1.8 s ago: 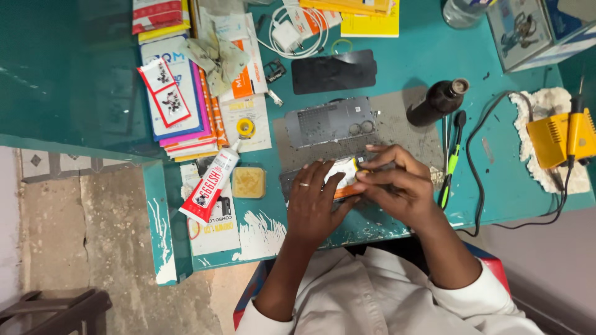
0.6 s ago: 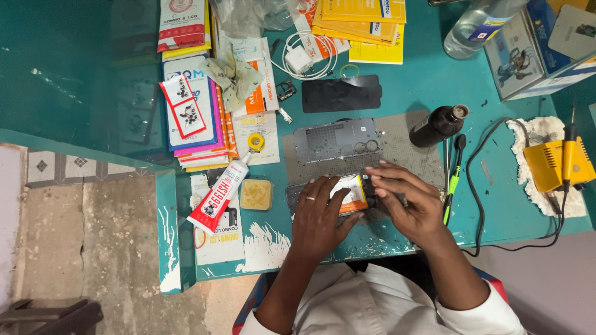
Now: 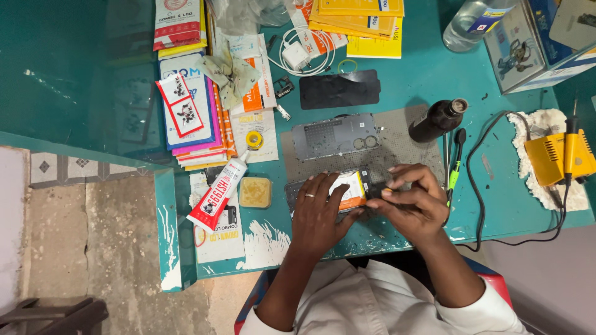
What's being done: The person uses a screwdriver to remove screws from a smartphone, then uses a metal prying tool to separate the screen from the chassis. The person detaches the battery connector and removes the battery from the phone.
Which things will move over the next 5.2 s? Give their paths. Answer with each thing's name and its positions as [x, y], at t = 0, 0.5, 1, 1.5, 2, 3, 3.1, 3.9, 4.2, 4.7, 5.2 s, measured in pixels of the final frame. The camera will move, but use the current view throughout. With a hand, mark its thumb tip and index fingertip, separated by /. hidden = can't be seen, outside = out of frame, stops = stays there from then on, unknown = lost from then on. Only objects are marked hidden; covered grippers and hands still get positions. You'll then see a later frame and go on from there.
smartphone with exposed battery: [330, 194] [374, 174] [363, 160] [364, 157] [373, 152] [391, 150] [392, 149] [410, 146] stops
black and orange screwdriver: [385, 193] [430, 158] [417, 149] [405, 145] [413, 140] [432, 136] [429, 136] [446, 134] stops
left hand: [360, 210]/[344, 187] [404, 189]/[388, 166] [389, 173]/[377, 153] [387, 168]/[377, 151] [394, 162]/[384, 147] [411, 160]/[401, 145] [413, 160]/[402, 145] [431, 156]/[420, 141] [429, 156]/[418, 141] stops
right hand: [367, 203]/[385, 194] [426, 166]/[431, 156] [404, 160]/[416, 150] [410, 149]/[408, 141] [407, 152]/[412, 139] [424, 144]/[428, 136] [428, 142]/[430, 133] [448, 141]/[449, 129] [448, 138]/[448, 127] [443, 145]/[453, 135] [452, 139]/[457, 125]

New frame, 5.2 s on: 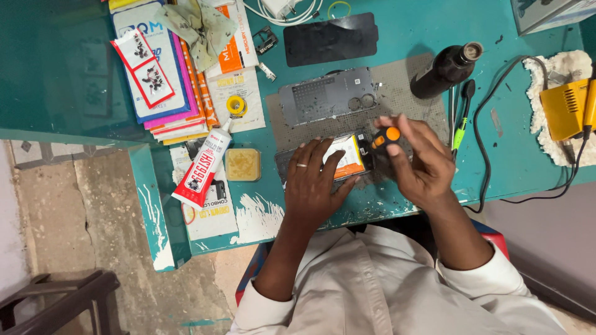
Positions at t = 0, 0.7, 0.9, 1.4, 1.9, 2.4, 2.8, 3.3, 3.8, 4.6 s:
smartphone with exposed battery: [323, 160] [324, 167] [327, 164] [327, 159] [363, 181] [333, 167] [333, 167] [333, 167] [333, 167] [339, 172]
black and orange screwdriver: [384, 140] [385, 144] [386, 149] [384, 138] [425, 149] [450, 157] [489, 165] [522, 159] [400, 120] [406, 133]
left hand: [357, 176]/[339, 153] [359, 184]/[341, 159] [362, 180]/[344, 156] [360, 175]/[342, 151] [399, 195]/[379, 166] [461, 190]/[455, 181] [438, 141]/[429, 138] [421, 126]/[421, 119] [286, 173]/[284, 171] [304, 204]/[310, 205]
right hand: [390, 148]/[399, 122] [389, 159]/[396, 136] [382, 160]/[400, 141] [387, 150]/[399, 122] [453, 173]/[519, 150] [509, 187]/[582, 168] [571, 192]/outside outside [395, 137]/[388, 117] [355, 191]/[350, 162]

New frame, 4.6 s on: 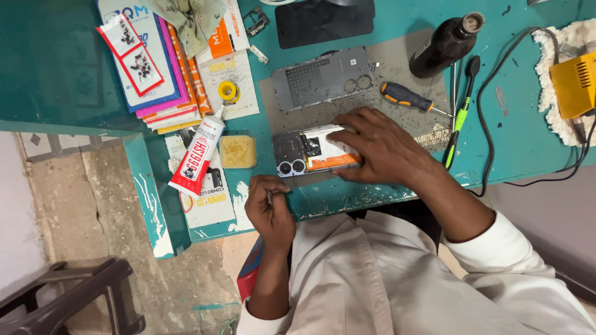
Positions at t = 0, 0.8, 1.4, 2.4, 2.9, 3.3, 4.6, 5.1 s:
smartphone with exposed battery: [320, 150] [338, 148] [324, 156] [320, 191] [310, 161] [310, 147] [309, 147] [297, 156]
left hand: [276, 191]/[283, 192] [287, 179]/[268, 159] [279, 189]/[270, 180] [316, 175]/[317, 155] [282, 175]/[301, 139] [308, 151]/[311, 137] [317, 155]/[301, 118] [309, 168]/[282, 134]
right hand: [340, 174]/[333, 137] [354, 173]/[361, 144] [343, 181]/[328, 129] [330, 221]/[318, 167] [342, 190]/[338, 173] [328, 172]/[325, 154] [339, 172]/[333, 161] [320, 179]/[313, 169]

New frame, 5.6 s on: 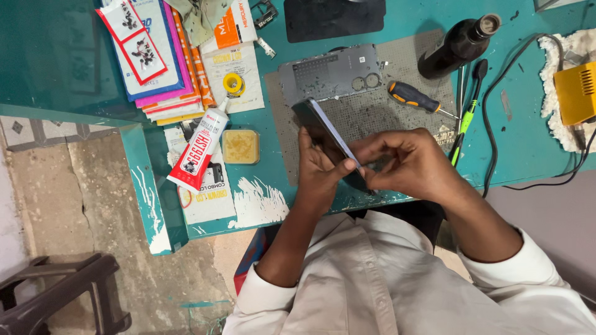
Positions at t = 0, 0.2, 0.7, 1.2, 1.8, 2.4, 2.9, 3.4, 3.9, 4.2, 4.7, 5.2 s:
smartphone with exposed battery: [333, 146] [331, 146] [346, 147] [324, 161] [326, 136] [328, 131] [331, 136] [330, 137] [327, 138] [345, 140] [351, 140] [350, 140]
left hand: [354, 162]/[318, 118] [354, 162]/[325, 122] [370, 163]/[341, 126] [296, 151]/[344, 137] [290, 135]/[347, 90] [302, 122]/[355, 80] [306, 129]/[362, 84] [281, 127]/[361, 85] [297, 130]/[334, 125] [340, 144]/[344, 123] [359, 147]/[348, 118] [367, 147]/[347, 117]
right hand: [365, 173]/[356, 157] [364, 180]/[344, 144] [380, 179]/[362, 151] [352, 238]/[358, 202] [366, 188]/[371, 161] [367, 182]/[375, 157] [369, 186]/[377, 163] [369, 187]/[376, 163] [377, 178]/[382, 162] [389, 147]/[386, 138] [370, 151]/[366, 139] [374, 151]/[364, 130]

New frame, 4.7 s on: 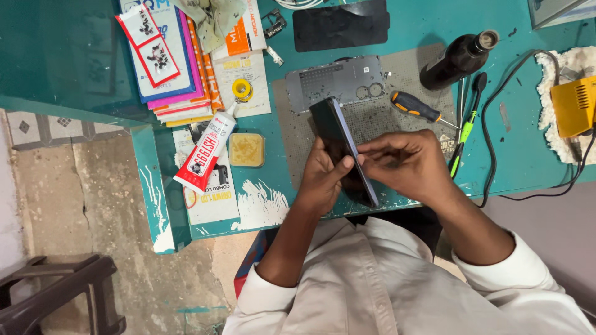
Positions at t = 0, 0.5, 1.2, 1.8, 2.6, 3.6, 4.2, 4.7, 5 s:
smartphone with exposed battery: [345, 152] [344, 151] [356, 151] [356, 154] [355, 160] [336, 149] stops
left hand: [352, 159]/[342, 130] [360, 159]/[342, 129] [373, 159]/[351, 124] [375, 162]/[348, 121] [376, 170]/[347, 120] [362, 156]/[335, 129] [353, 153]/[330, 129] [352, 152]/[328, 125] [337, 147]/[327, 137]
right hand: [363, 164]/[359, 151] [368, 164]/[358, 142] [377, 161]/[369, 144] [371, 155]/[362, 91] [375, 131]/[367, 107] [376, 195]/[375, 181] [382, 208]/[369, 172] [381, 204]/[371, 172] [374, 213]/[364, 181]

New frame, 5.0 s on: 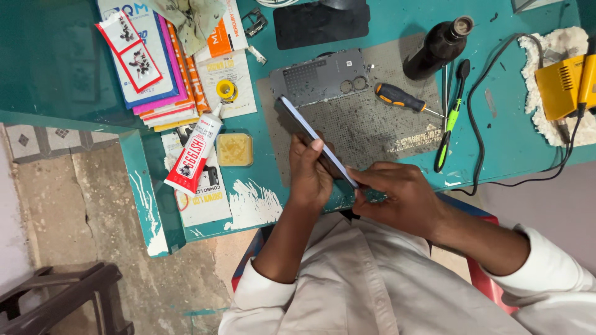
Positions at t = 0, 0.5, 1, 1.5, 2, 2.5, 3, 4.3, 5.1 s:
smartphone with exposed battery: [318, 142] [306, 137] [302, 135] [310, 137] [346, 134] [356, 144] [353, 145] [348, 155] [350, 148]
left hand: [320, 139]/[312, 131] [303, 133]/[307, 132] [299, 131]/[303, 127] [325, 141]/[302, 111] [367, 163]/[333, 125] [375, 174]/[338, 133] [371, 168]/[333, 134] [341, 179]/[320, 148] [338, 168]/[326, 131]
right hand: [358, 200]/[346, 169] [343, 188]/[336, 160] [337, 181]/[335, 159] [366, 192]/[356, 145] [394, 130]/[395, 112] [398, 141]/[403, 128] [393, 139]/[395, 125] [388, 157]/[378, 132] [378, 143]/[376, 127]

